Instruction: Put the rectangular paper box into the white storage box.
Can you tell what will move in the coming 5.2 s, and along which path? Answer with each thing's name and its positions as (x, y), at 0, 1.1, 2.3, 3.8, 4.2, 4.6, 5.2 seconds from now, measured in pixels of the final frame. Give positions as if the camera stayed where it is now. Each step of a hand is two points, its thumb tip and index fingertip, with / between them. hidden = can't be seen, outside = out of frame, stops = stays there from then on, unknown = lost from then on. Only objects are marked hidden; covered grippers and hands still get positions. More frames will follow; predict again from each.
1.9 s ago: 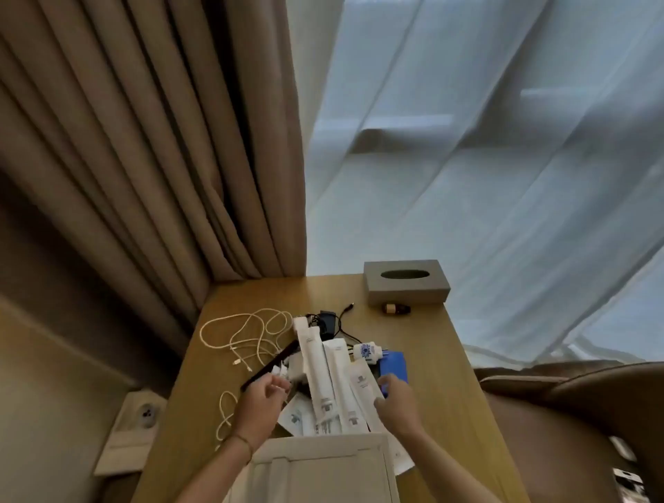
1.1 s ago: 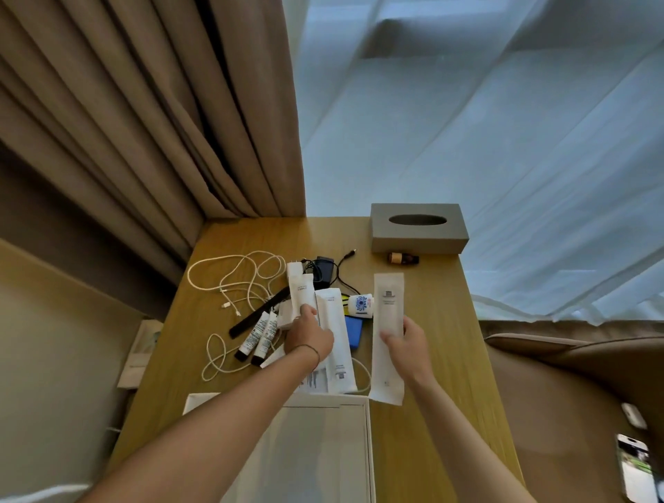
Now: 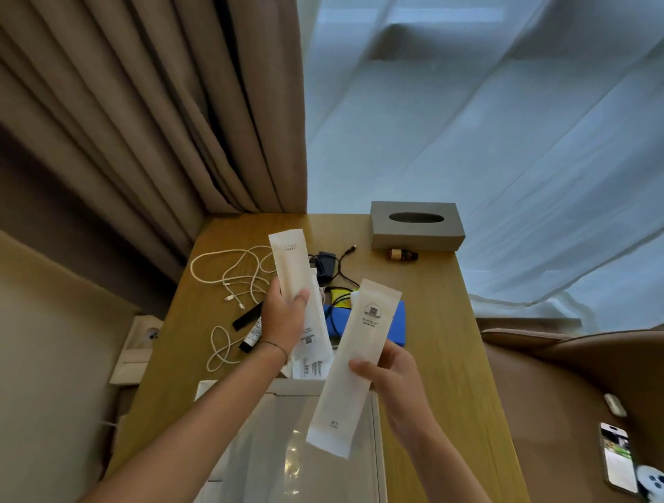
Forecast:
long white amenity packet: (355, 367) (281, 469) stops
long white toothbrush packet: (299, 296) (194, 407) (279, 488) (310, 476) stops
long white dental kit packet: (320, 316) (320, 316) (320, 316) (330, 307) (345, 318) (342, 352) (341, 408)
flat white sachet: (312, 368) (312, 368) (312, 368) (312, 368) (312, 368) (321, 368) (285, 327)
left hand: (305, 289)/(293, 275) (200, 402)/(195, 387) (314, 456)/(300, 445) (263, 359)/(274, 356) (306, 356)/(315, 352) (327, 369)/(327, 349) (290, 323)/(285, 306)
right hand: (352, 366)/(349, 344) (283, 454)/(294, 449) (331, 399)/(329, 403) (317, 318)/(326, 305) (336, 312)/(334, 314) (326, 345)/(329, 338) (323, 393)/(320, 384)

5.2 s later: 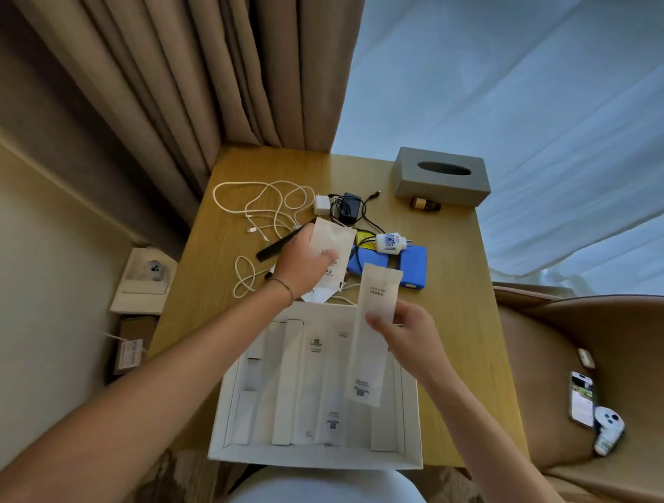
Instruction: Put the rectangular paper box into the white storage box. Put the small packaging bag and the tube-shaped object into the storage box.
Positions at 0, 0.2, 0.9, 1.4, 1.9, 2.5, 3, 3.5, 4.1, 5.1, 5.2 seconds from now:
long white dental kit packet: (372, 334) (367, 369) (362, 397) (354, 393) stops
flat white sachet: (331, 254) (300, 271) (272, 345) (310, 381) (327, 401) (315, 412) stops
small square white sachet: (317, 295) (317, 295) (317, 295) (317, 295) (317, 295) (317, 295) (310, 290) (336, 247) (389, 245) (347, 321) (336, 332)
pale packet with orange label: (330, 245) (330, 245) (330, 245) (330, 245) (330, 245) (330, 245) (330, 245) (334, 240) (339, 233) (294, 269) (291, 266)
left hand: (333, 252)/(327, 236) (304, 263)/(300, 249) (273, 337)/(271, 324) (308, 387)/(305, 363) (323, 394)/(321, 371) (324, 344)/(331, 339) (271, 287)/(282, 285) (300, 254)/(310, 256) (352, 244)/(340, 230) (290, 257)/(292, 253) (298, 252)/(290, 249)
right hand: (369, 315)/(365, 307) (355, 344)/(357, 352) (363, 363)/(360, 361) (355, 352)/(357, 366) (362, 325)/(356, 331) (334, 271)/(321, 272) (323, 289)/(299, 269) (333, 247)/(337, 237) (385, 242)/(389, 236) (345, 321)/(349, 307) (337, 332)/(338, 321)

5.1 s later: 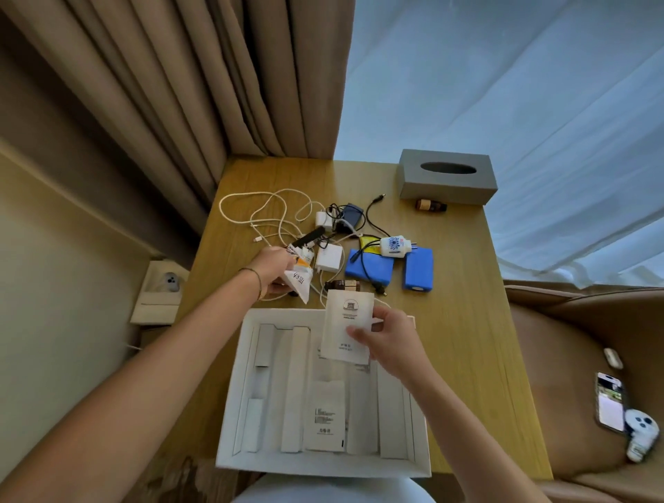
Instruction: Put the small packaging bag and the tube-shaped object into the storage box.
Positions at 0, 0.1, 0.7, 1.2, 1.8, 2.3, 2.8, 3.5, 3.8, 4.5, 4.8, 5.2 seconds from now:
small square white sachet: (348, 327) (338, 338) (329, 358) (327, 352) stops
pale packet with orange label: (299, 276) (294, 274) (285, 332) (334, 383) (362, 420) stops
yellow tea bag: (369, 244) (369, 244) (369, 244) (369, 244) (369, 244) (369, 244) (369, 244) (371, 232) (372, 227) (379, 266) (367, 314) (356, 342)
white tube with black cap: (303, 268) (303, 268) (303, 268) (303, 268) (303, 268) (303, 268) (303, 268) (303, 268) (304, 266) (306, 261) (300, 252) (304, 278)
left hand: (293, 265)/(295, 260) (299, 260)/(292, 257) (294, 329)/(288, 311) (337, 375)/(334, 352) (363, 403)/(358, 390) (369, 318)/(368, 319) (317, 264)/(323, 266) (300, 264)/(305, 266) (298, 262)/(299, 255) (305, 267)/(299, 258) (302, 251)/(299, 245) (303, 275)/(298, 260)
right hand: (347, 327)/(350, 312) (340, 338)/(341, 327) (330, 359)/(337, 353) (369, 333)/(368, 344) (382, 328)/(377, 333) (391, 263)/(385, 268) (388, 233)/(383, 240) (369, 236)/(374, 240) (371, 218)/(371, 229) (382, 254)/(381, 252) (370, 302)/(366, 299) (368, 348)/(363, 348)

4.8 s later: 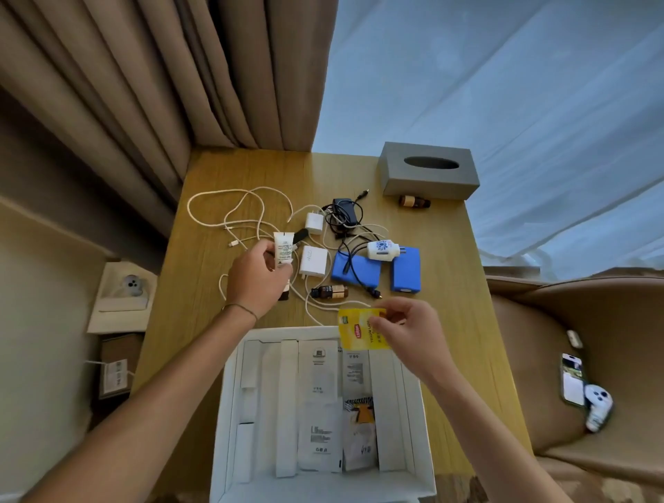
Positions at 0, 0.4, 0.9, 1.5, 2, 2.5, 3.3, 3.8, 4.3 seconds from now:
yellow tea bag: (363, 329) (351, 354) (352, 362) (352, 371) stops
white tube with black cap: (283, 259) (294, 288) (300, 360) (310, 407) (304, 433) stops
small brown bottle: (330, 292) (330, 292) (330, 292) (330, 292) (330, 292) (330, 292) (317, 275) (333, 282) (341, 297)
left hand: (290, 263)/(285, 255) (294, 293)/(287, 276) (302, 370)/(302, 344) (314, 408)/(315, 392) (307, 394)/(312, 379) (298, 322)/(309, 319) (267, 276)/(274, 276) (279, 277)/(271, 260) (284, 263)/(264, 221)
right hand: (368, 318)/(365, 316) (366, 364)/(361, 365) (346, 374)/(344, 365) (350, 365)/(343, 356) (353, 322)/(347, 320) (348, 287)/(344, 289) (320, 280)/(321, 275) (327, 283)/(330, 271) (332, 297)/(336, 281)

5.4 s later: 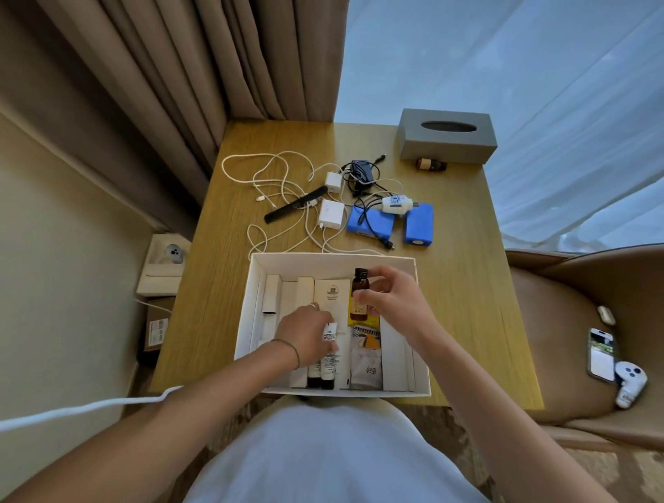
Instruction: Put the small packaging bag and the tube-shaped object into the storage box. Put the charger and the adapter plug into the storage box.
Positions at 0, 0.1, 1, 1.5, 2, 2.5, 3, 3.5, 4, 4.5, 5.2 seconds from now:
small brown bottle: (359, 295) (351, 298) (280, 367) stops
small brown bottle: (431, 165) (431, 165) (431, 165) (431, 165) (431, 165) (431, 165) (428, 162) (419, 168) (386, 190) (309, 296) (282, 351)
large white charger: (331, 214) (331, 214) (331, 214) (331, 214) (331, 214) (337, 211) (343, 193) (335, 196) (314, 220) (261, 256) (272, 284)
left hand: (340, 344)/(333, 322) (337, 336)/(332, 315) (228, 275)/(240, 272) (275, 220)/(285, 219) (324, 210)/(327, 198) (352, 211)/(330, 194) (343, 187)/(353, 176) (338, 179)/(340, 181) (317, 196)/(323, 203) (250, 232)/(269, 238) (274, 267)/(273, 264)
right hand: (353, 293)/(356, 277) (346, 299)/(349, 282) (272, 358)/(287, 344) (301, 261)/(294, 262) (395, 182)/(386, 185) (420, 173)/(413, 174) (436, 165)/(432, 153) (417, 170)/(421, 170) (378, 181)/(382, 184) (299, 290)/(303, 284) (265, 364)/(277, 340)

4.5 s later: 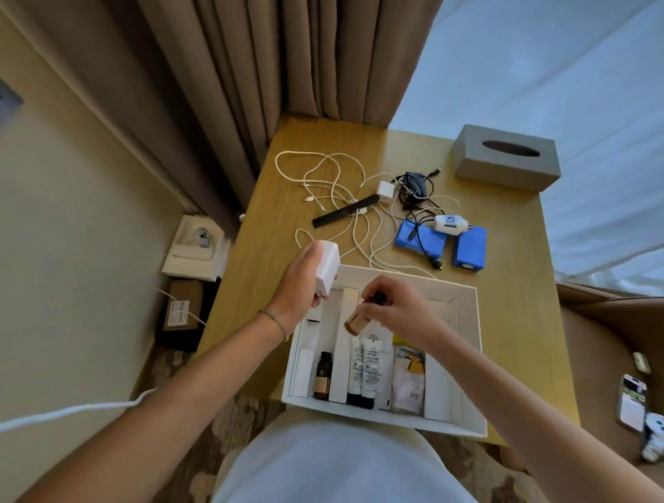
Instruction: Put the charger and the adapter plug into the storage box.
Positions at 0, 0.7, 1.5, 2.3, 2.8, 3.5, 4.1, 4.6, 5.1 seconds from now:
small brown bottle: (364, 313) (323, 361) hidden hidden (325, 368) stops
large white charger: (326, 268) (336, 299) (407, 313) (415, 309) (415, 309) (415, 309) (415, 309) hidden hidden
white adapter plug with blue label: (450, 224) (450, 224) (450, 224) (450, 224) (442, 222) (430, 217) (432, 230) (404, 291) (373, 313)
small white cube charger: (386, 191) (386, 191) (386, 191) (386, 191) (386, 191) (387, 190) (385, 196) (381, 199) (345, 260)
left hand: (319, 242)/(336, 250) (344, 284)/(336, 278) (413, 314)/(393, 302) (422, 300)/(427, 303) (403, 224)/(409, 230) (386, 195)/(394, 188) (392, 199)/(389, 184) (396, 192)/(384, 191) (342, 247)/(351, 251)
right hand: (358, 307)/(362, 301) (307, 373)/(320, 350) (447, 329)/(436, 335) (473, 261)/(460, 261) (456, 230)/(447, 217) (433, 210)/(435, 204) (427, 230)/(432, 214) (399, 290)/(394, 279) (366, 308)/(376, 317)

